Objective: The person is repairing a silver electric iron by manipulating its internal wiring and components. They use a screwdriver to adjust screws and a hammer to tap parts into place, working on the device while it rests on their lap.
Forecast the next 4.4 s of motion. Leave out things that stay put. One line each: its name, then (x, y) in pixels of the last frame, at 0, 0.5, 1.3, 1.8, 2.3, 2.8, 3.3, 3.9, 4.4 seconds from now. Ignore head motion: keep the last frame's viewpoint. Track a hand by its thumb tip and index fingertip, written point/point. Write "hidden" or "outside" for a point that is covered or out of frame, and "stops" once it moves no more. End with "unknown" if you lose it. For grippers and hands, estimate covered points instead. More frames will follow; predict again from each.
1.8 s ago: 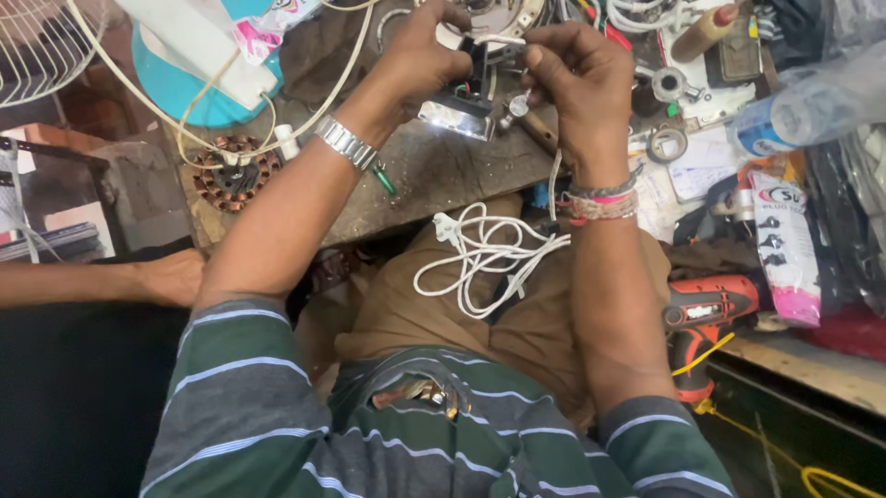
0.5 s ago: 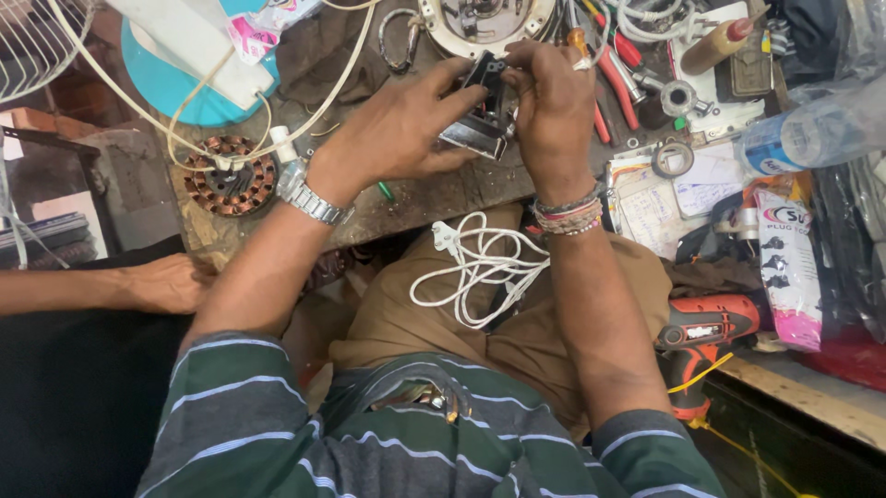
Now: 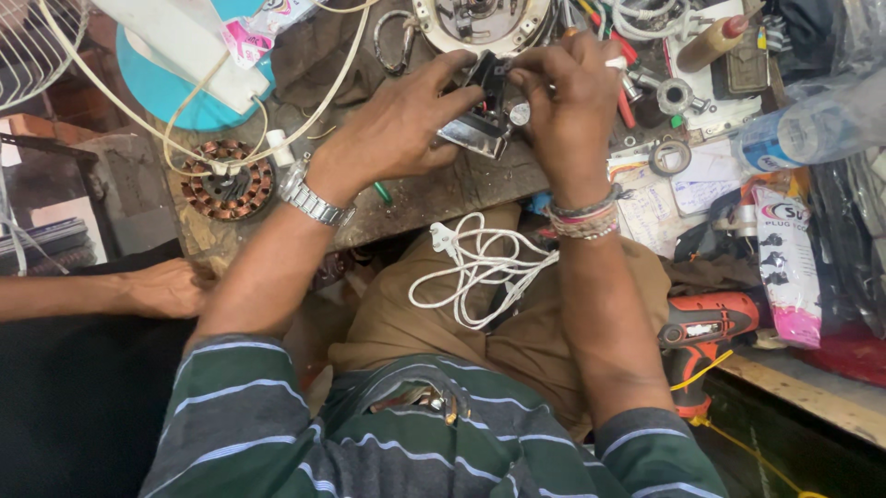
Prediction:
silver and black electric iron: (479, 108) (487, 102) (483, 104) (484, 108) (478, 104) (479, 105) (484, 108) (483, 95) (478, 89)
left hand: (451, 147)/(478, 88) (458, 145)/(484, 88) (455, 137)/(482, 81) (459, 139)/(486, 82) (455, 130)/(472, 59) (454, 129)/(480, 57) (458, 136)/(481, 70) (460, 129)/(473, 78) (461, 120)/(457, 87)
right hand: (517, 76)/(526, 64) (526, 81)/(529, 74) (501, 83)/(505, 71) (503, 73)/(506, 60) (502, 68)/(505, 54) (501, 75)/(497, 54) (502, 71)/(509, 54) (512, 60)/(501, 44) (617, 22)/(624, 11)

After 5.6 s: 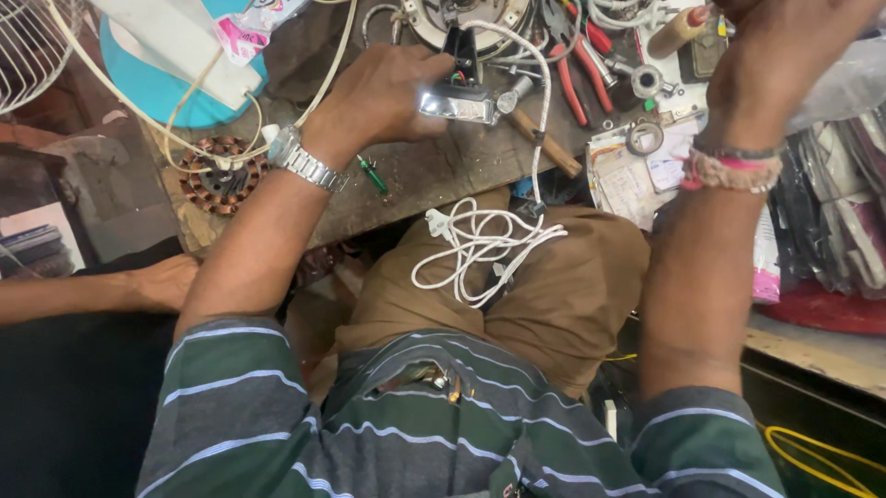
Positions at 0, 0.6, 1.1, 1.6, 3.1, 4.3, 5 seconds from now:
orange-handled screwdriver: hidden (643, 35) (604, 45) (574, 58) outside (532, 8) outside
right hand: outside (614, 69)/(746, 5) (557, 49)/(655, 3) (534, 65)/(598, 19) (525, 27)/outside (507, 41)/outside (522, 37)/outside

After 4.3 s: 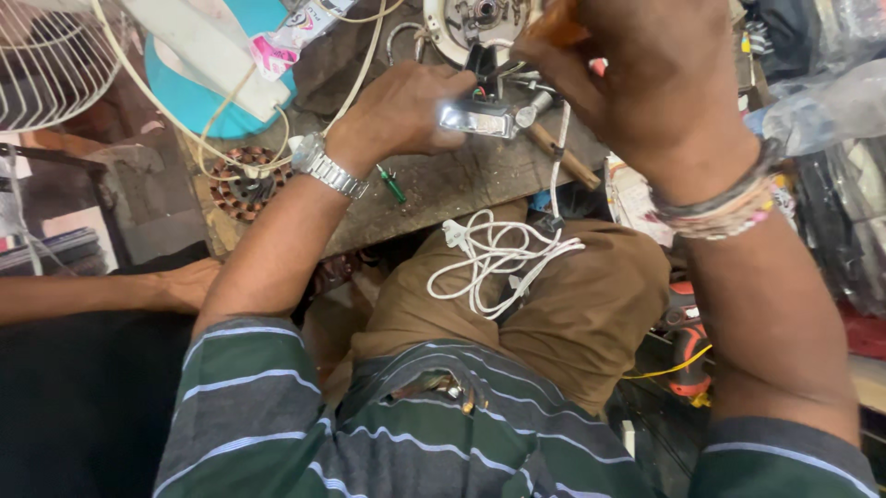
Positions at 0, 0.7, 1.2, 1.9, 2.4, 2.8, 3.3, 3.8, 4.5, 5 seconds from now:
silver and black electric iron: (479, 98) (480, 94) (478, 94) (477, 96) (478, 93) (479, 97) (482, 98) (475, 102) (462, 118) (461, 125)
orange-handled screwdriver: (551, 28) (557, 19) (562, 20) (558, 22) (553, 23) (535, 39) (550, 25) (709, 23) (577, 59) (577, 59)
left hand: (457, 127)/(454, 94) (460, 126)/(458, 88) (456, 123)/(452, 90) (457, 128)/(458, 90) (458, 123)/(453, 90) (459, 128)/(453, 92) (461, 131)/(461, 91) (456, 145)/(469, 40) (452, 162)/(434, 49) (456, 165)/(442, 51)
right hand: (526, 58)/(563, 18) (541, 54)/outside (550, 48)/outside (544, 41)/outside (554, 46)/(554, 11) (538, 53)/outside (518, 38)/outside (695, 37)/(757, 3) (535, 95)/(539, 81) (474, 115)/(480, 104)

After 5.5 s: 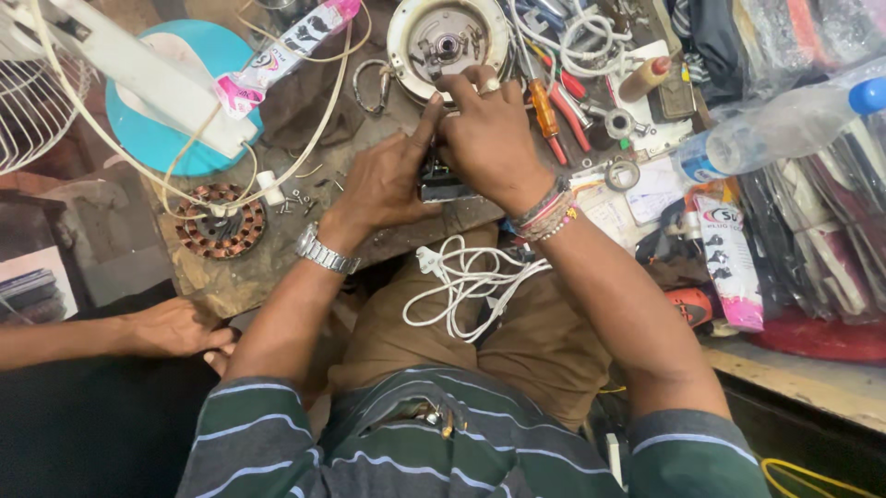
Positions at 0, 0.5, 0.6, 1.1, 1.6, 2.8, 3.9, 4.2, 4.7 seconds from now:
silver and black electric iron: (440, 173) (441, 160) (438, 159) (427, 182) (423, 170) (420, 147) (401, 146) stops
left hand: (437, 205)/(429, 96) (434, 202)/(425, 93) (430, 202)/(422, 94) (420, 219)/(413, 134) (422, 218)/(440, 183) (420, 218)/(444, 182) (342, 213)/(337, 205) (356, 207)/(353, 204) (361, 204)/(357, 200)
right hand: (446, 146)/(449, 131) (463, 107)/(489, 91) (513, 115)/(548, 90) (505, 132)/(509, 115) (500, 153)/(503, 135) (504, 160)/(584, 107) (473, 164)/(494, 123) (468, 163)/(468, 136) (465, 166)/(460, 145)

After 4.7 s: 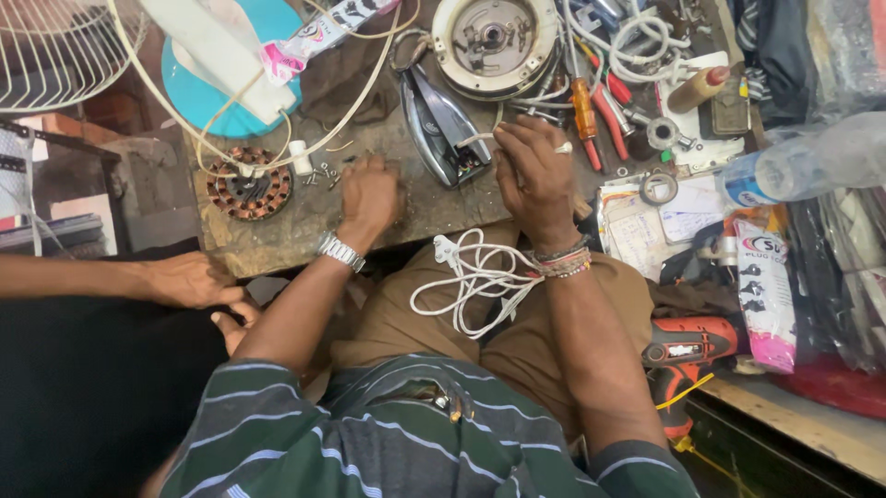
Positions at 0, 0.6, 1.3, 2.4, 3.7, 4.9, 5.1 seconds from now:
silver and black electric iron: (440, 127) (440, 127) (444, 136) (441, 128) (444, 131) (486, 169) (483, 167)
left hand: (395, 185)/(391, 181) (442, 192)/(442, 194) (454, 194)/(448, 129) (446, 180)/(435, 119) (443, 184)/(436, 120) (486, 198)/(457, 91) (487, 196)/(456, 89)
right hand: (501, 155)/(500, 133) (457, 200)/(450, 183) (475, 182)/(474, 180) (472, 171)/(469, 170) (473, 171)/(466, 165) (503, 155)/(502, 143) (493, 158)/(496, 145)

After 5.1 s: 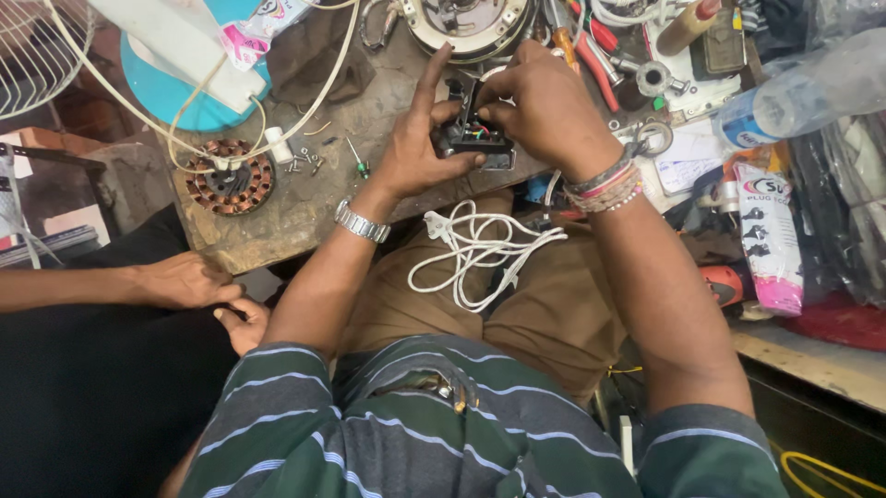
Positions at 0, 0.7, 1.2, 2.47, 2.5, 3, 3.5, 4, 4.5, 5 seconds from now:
silver and black electric iron: (472, 127) (468, 118) (464, 120) (481, 97) (482, 97) (478, 94) (479, 96) (478, 94) (468, 93) (479, 85)
orange-handled screwdriver: (562, 41) (562, 41) (562, 41) (657, 70) (645, 71) (593, 50) (588, 39) (524, 91) (487, 85) (529, 86)
left hand: (480, 160)/(436, 44) (483, 155)/(440, 45) (475, 152)/(455, 54) (480, 125)/(475, 44) (480, 125)/(478, 47) (481, 126)/(484, 69) (482, 126)/(484, 74) (482, 125)/(482, 71) (488, 125)/(466, 27) (484, 120)/(467, 33)
right hand: (483, 118)/(485, 104) (480, 112)/(479, 96) (474, 111)/(475, 95) (637, 90)/(760, 26) (621, 93)/(733, 30) (581, 64)/outside (577, 53)/outside (542, 99)/(533, 68) (530, 126)/(505, 91) (523, 107)/(524, 42)

